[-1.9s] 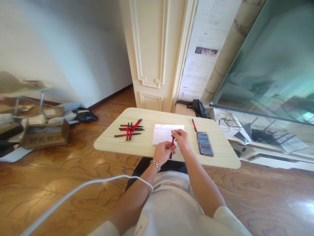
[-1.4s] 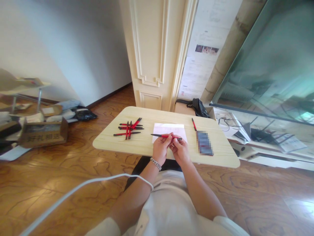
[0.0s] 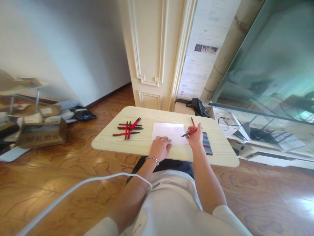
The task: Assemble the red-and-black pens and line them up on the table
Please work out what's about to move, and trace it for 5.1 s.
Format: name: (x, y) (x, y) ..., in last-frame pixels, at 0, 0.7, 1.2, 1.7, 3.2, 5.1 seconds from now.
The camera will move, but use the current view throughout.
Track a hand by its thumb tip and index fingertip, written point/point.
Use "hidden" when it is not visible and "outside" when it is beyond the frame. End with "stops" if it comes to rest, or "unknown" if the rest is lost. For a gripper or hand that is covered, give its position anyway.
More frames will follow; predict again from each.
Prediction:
red-and-black pen: (189, 133) (188, 134) (187, 133) (196, 131) (172, 137) hidden
left hand: (171, 145)/(173, 142) (172, 145)/(173, 142) (172, 145)/(173, 142) (172, 145)/(173, 142) (169, 134)/(170, 136) (169, 140)/(169, 138)
right hand: (200, 123)/(192, 128) (181, 134)/(180, 135) (180, 135)/(180, 136) (194, 125)/(193, 125) (176, 140)/(175, 138) unknown

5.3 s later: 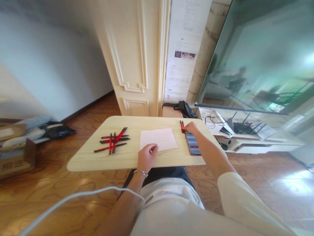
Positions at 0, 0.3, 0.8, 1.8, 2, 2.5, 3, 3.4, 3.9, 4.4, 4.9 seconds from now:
red-and-black pen: (120, 135) (120, 135) (120, 135) (121, 135) (121, 135) (160, 143) (161, 147) (163, 147) (164, 147) (158, 149) (158, 150)
black pen grip tip: hidden hidden hidden hidden hidden (161, 133) (159, 139) stops
left hand: (157, 148)/(158, 146) (157, 148)/(158, 146) (156, 148)/(157, 146) (123, 136)/(118, 138) (122, 136)/(119, 138) (159, 147)/(159, 151) (155, 149)/(155, 151) (155, 150)/(156, 152) (155, 149)/(155, 148) (160, 145)/(161, 147) (160, 146)/(159, 151)
right hand: (183, 128)/(186, 130) (183, 128)/(185, 129) (183, 127)/(186, 129) (165, 144)/(164, 144) (165, 144)/(164, 145) (160, 142)/(159, 142) (159, 145)/(161, 144) (163, 140)/(165, 143) (158, 140)/(162, 141) (158, 136)/(156, 139) (159, 135)/(156, 139)

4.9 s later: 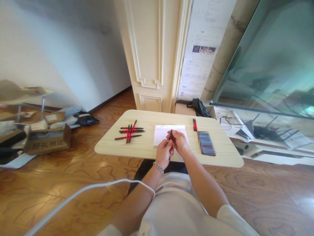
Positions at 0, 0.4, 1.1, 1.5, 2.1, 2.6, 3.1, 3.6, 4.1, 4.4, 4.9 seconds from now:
red-and-black pen: (171, 144) (171, 144) (171, 146) (171, 147) (171, 148) (170, 148) (167, 155) stops
black pen grip tip: (171, 134) (172, 135) (172, 134) (172, 134) (171, 134) (171, 134) (168, 131) (165, 137) stops
right hand: (173, 130)/(169, 133) (173, 131)/(170, 134) (172, 133)/(170, 135) (172, 133)/(171, 134) (172, 134)/(170, 135) (173, 135)/(171, 133) (168, 130)/(170, 131) (167, 132)/(168, 136) (172, 130)/(173, 134) (173, 135)/(175, 138) (173, 135)/(173, 137)

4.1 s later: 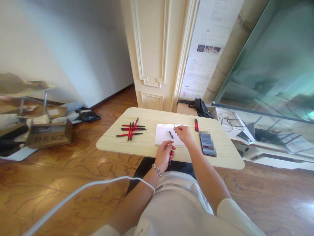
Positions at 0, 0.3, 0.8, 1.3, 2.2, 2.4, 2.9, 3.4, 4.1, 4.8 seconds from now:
red-and-black pen: (170, 155) (170, 155) (169, 155) (169, 155) (169, 154) (170, 153) (173, 151) (174, 153) (175, 149) (182, 137)
right hand: (174, 129)/(175, 134) (175, 135)/(176, 138) (174, 134)/(175, 137) (172, 133)/(172, 137) (174, 134)/(174, 135) (174, 133)/(174, 137) (176, 141)/(174, 147) (178, 134)/(177, 135) (176, 149)/(176, 149) (182, 137)/(183, 139)

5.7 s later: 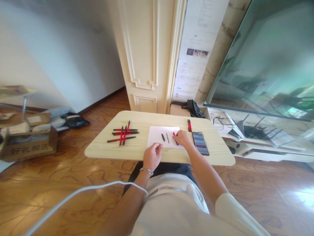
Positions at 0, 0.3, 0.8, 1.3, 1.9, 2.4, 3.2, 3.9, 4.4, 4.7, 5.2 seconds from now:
red-and-black pen: (176, 138) (176, 136) (163, 138) (162, 140) stops
thin pen ink refill: (168, 138) (168, 138) (168, 138) (168, 138) (168, 138) (168, 138) (168, 138) (167, 132) (170, 125) (166, 130) (166, 132)
left hand: (164, 146)/(163, 147) (165, 145)/(165, 146) (167, 140)/(166, 137) stops
right hand: (175, 135)/(177, 137) (175, 133)/(176, 136) (169, 134)/(168, 136) (172, 138)/(171, 138) (171, 133)/(169, 133) (171, 132)/(169, 130) (171, 134)/(168, 131) (169, 133)/(168, 134) (171, 123)/(172, 122) (167, 130)/(167, 131) (167, 133)/(166, 134)

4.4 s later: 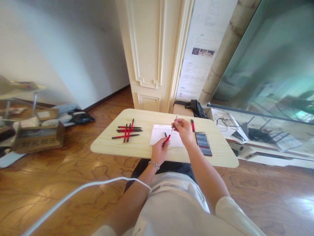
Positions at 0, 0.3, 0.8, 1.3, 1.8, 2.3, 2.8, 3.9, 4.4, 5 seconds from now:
thin pen ink refill: (174, 124) (171, 129) (171, 131) (171, 131) (170, 131) (167, 130) (167, 130) (171, 130) (169, 131) (166, 129)
right hand: (175, 122)/(175, 122) (171, 130)/(170, 130) (171, 133)/(169, 134) (171, 133)/(170, 134) (170, 134)/(169, 135) (169, 134)/(168, 135) (166, 135)/(167, 132) (174, 122)/(173, 121) (171, 130)/(169, 130) (162, 134)/(165, 135)

